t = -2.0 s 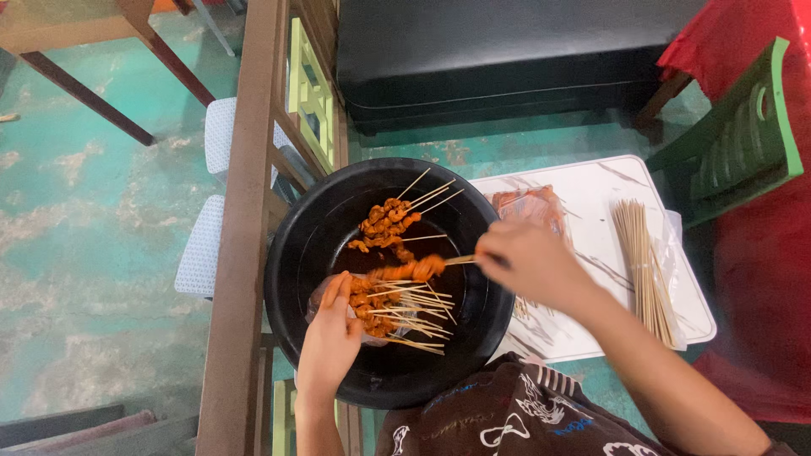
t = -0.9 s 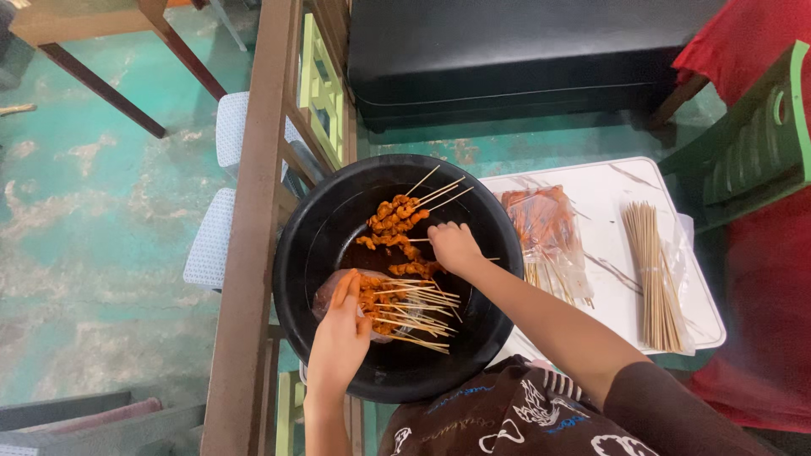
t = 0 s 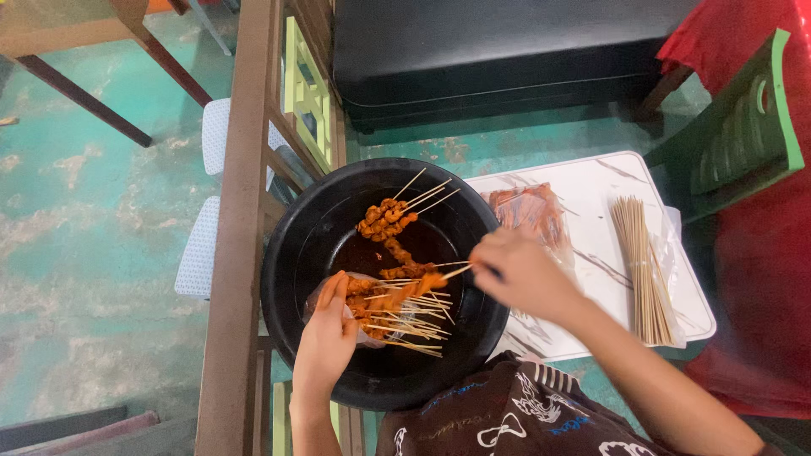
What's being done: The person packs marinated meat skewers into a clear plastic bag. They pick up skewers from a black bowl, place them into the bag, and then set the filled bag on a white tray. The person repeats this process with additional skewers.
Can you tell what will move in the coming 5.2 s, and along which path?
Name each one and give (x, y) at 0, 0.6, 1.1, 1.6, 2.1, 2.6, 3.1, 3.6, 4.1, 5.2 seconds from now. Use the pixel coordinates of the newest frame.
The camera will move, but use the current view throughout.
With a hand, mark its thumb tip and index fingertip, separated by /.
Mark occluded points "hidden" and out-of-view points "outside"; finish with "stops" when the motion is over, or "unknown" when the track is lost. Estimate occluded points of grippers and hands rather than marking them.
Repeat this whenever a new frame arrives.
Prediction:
marinated meat skewer: (405, 293) (393, 299) (367, 297) hidden hidden hidden hidden hidden hidden hidden
marinated meat skewer: hidden hidden (390, 231) (390, 231) (386, 235) (415, 240) (370, 296) hidden hidden hidden
marinated meat skewer: hidden hidden hidden hidden hidden hidden (389, 241) (387, 242) (402, 246) (360, 299)
left hand: (345, 315)/(342, 274) (345, 316)/(340, 280) (350, 318)/(345, 278) (351, 313)/(347, 275) (347, 314)/(346, 278) (346, 315)/(346, 278) (356, 324)/(350, 283) (346, 329)/(357, 302) (334, 318)/(330, 300) (346, 311)/(327, 280)
right hand: (480, 273)/(485, 269) (452, 284)/(460, 285) (404, 302)/(400, 295) (421, 253)/(425, 250) (445, 246)/(442, 244) (480, 246)/(477, 242) (402, 302)/(393, 290) (414, 252)/(418, 246) (452, 241)/(454, 241) (382, 290)/(384, 288)

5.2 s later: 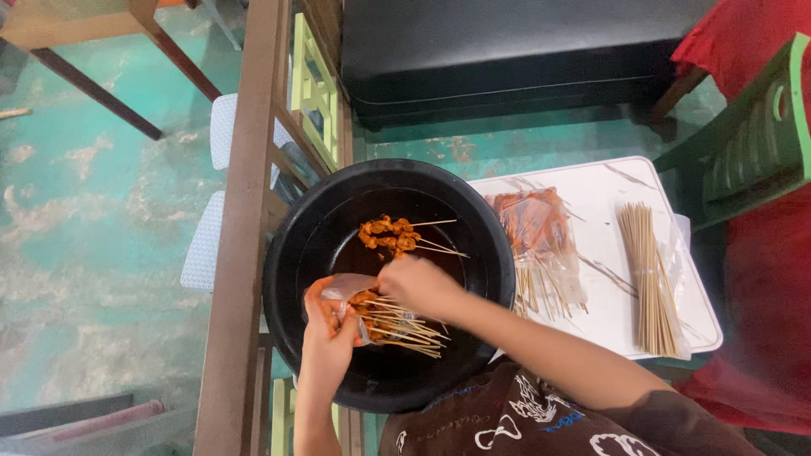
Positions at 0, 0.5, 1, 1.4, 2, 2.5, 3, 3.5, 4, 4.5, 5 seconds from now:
marinated meat skewer: hidden (413, 274) (420, 256) (427, 254) (377, 302) hidden hidden hidden hidden hidden hidden
marinated meat skewer: (387, 227) (387, 227) (387, 227) (387, 227) (387, 227) (387, 227) (381, 231) (402, 239) (385, 304) (362, 304) hidden
left hand: (349, 311)/(331, 279) (350, 320)/(328, 290) (346, 318)/(329, 282) (345, 315)/(329, 281) (348, 313)/(314, 271) (354, 321)/(326, 276) (346, 323)/(321, 279) (342, 320)/(320, 279) (342, 316)/(308, 276) stops
right hand: (386, 290)/(388, 288) (432, 293)/(437, 286) (454, 262)/(460, 256) (468, 264)/(474, 259) (426, 309)/(432, 303) (381, 279)/(392, 277) (432, 240)/(433, 240) (474, 244)/(471, 241) (457, 304)/(451, 295) (394, 312)/(396, 307) (440, 261)/(438, 255)

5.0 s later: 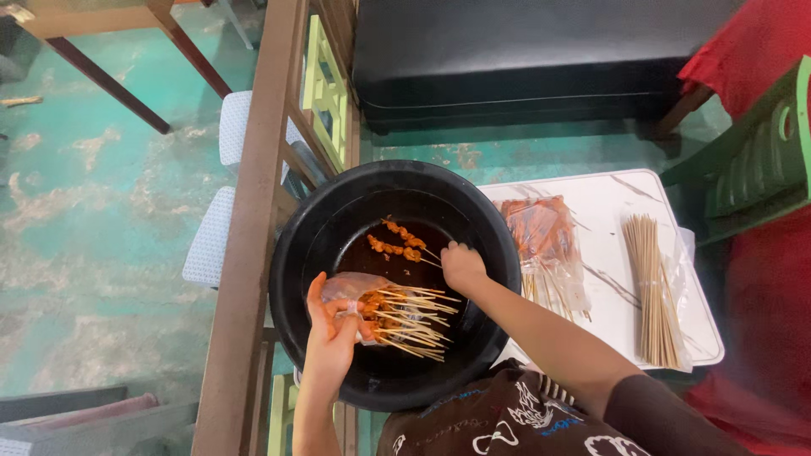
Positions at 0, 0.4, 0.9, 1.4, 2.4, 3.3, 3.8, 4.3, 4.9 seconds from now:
marinated meat skewer: (405, 234) (404, 230) (425, 274) (379, 300) hidden hidden hidden hidden hidden
marinated meat skewer: (394, 248) (394, 248) (394, 248) (394, 248) (390, 241) (424, 264) (380, 303) hidden hidden
left hand: (351, 317)/(320, 275) (350, 315)/(321, 275) (348, 314)/(317, 272) (359, 312)/(327, 268) (350, 315)/(320, 273) (345, 313)/(311, 270) (353, 308)/(313, 268) (343, 304)/(294, 267) (325, 282)/(281, 250)
right hand: (447, 262)/(446, 257) (453, 247)/(460, 246) (508, 278)/(513, 276) (403, 302)/(410, 299) (431, 261)/(436, 256) (503, 272)/(514, 267) (425, 309)/(435, 311) (434, 261)/(433, 263) (416, 324)/(418, 316)

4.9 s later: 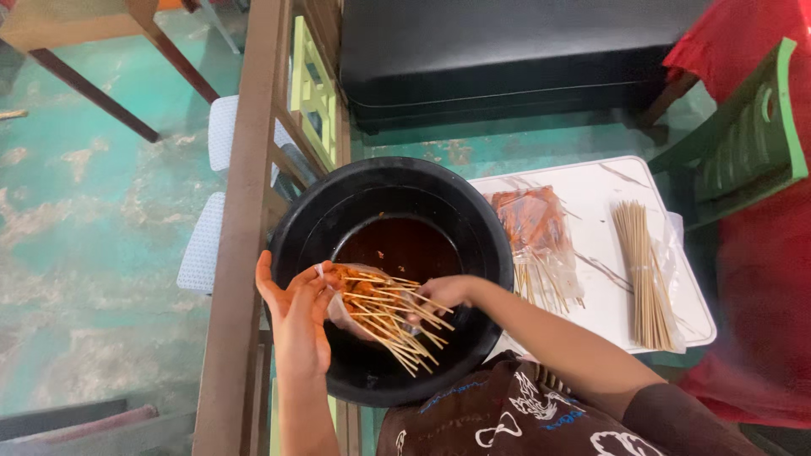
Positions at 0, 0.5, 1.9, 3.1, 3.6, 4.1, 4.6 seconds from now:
clear plastic bag of meat skewers: (367, 304) (379, 280) (418, 261) (426, 236) (619, 176) (611, 189) (607, 207)
left hand: (314, 282)/(268, 252) (285, 281)/(249, 252) (414, 262)/(378, 185) (364, 304)/(365, 291) (372, 309)/(372, 295) (381, 308)/(379, 295) (386, 293)/(386, 282)
right hand: (411, 320)/(413, 312) (449, 254)/(448, 259) (409, 228)/(403, 229) (461, 172)/(454, 175) (731, 51)/(701, 74) (677, 191)/(679, 199) (645, 256)/(635, 270)

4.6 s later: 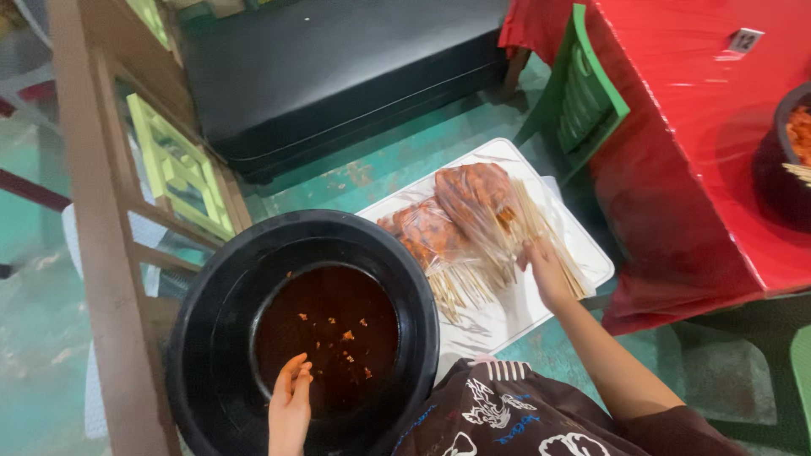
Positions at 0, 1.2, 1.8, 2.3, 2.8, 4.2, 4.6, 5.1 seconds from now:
large black plastic basin: (303, 345) (303, 345) (303, 345) (303, 345) (303, 345) (309, 344) (311, 342) (324, 330)
left hand: (304, 371)/(303, 357) (313, 366)/(312, 353) (322, 362)/(321, 349) (334, 361)/(333, 350) (331, 363)/(330, 351) (223, 435)/(216, 410) (231, 434)/(220, 411) (260, 405)/(249, 385)
right hand: (527, 241)/(524, 256) (514, 219)/(528, 212) (518, 249)/(528, 224) (487, 270)/(487, 264) (475, 270)/(479, 270) (471, 296)/(472, 293) (441, 293)/(449, 287) (437, 293)/(454, 281)

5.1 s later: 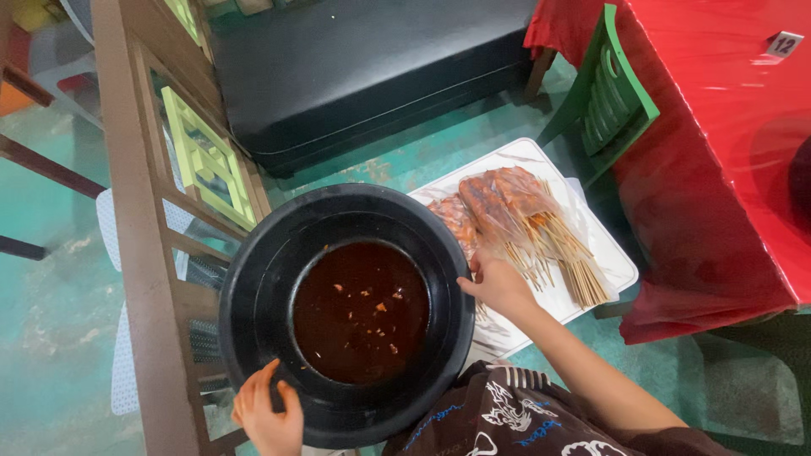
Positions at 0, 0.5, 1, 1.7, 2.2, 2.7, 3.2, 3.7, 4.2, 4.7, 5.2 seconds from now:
small marinated meat scraps: (380, 307) (380, 307) (380, 307) (381, 301) (380, 313) (352, 296) (367, 298) (410, 292) (417, 311) stops
left hand: (283, 384)/(273, 364) (329, 342)/(318, 322) (369, 342)/(358, 319) (383, 309)/(382, 297) (383, 316)/(381, 312) (354, 297)/(349, 293) (369, 303)/(366, 300) (404, 310)/(403, 302) (409, 326)/(406, 305) (408, 323)/(403, 301) (408, 325)/(401, 298)
right hand: (459, 284)/(476, 273) (404, 307)/(405, 294) (414, 320)/(413, 308) (411, 305)/(410, 302) (413, 293)/(407, 291) (416, 297)/(410, 294) (413, 300)/(409, 297) (416, 296)/(408, 286) (555, 201)/(552, 195) (585, 251)/(589, 247) (579, 254)/(582, 246)

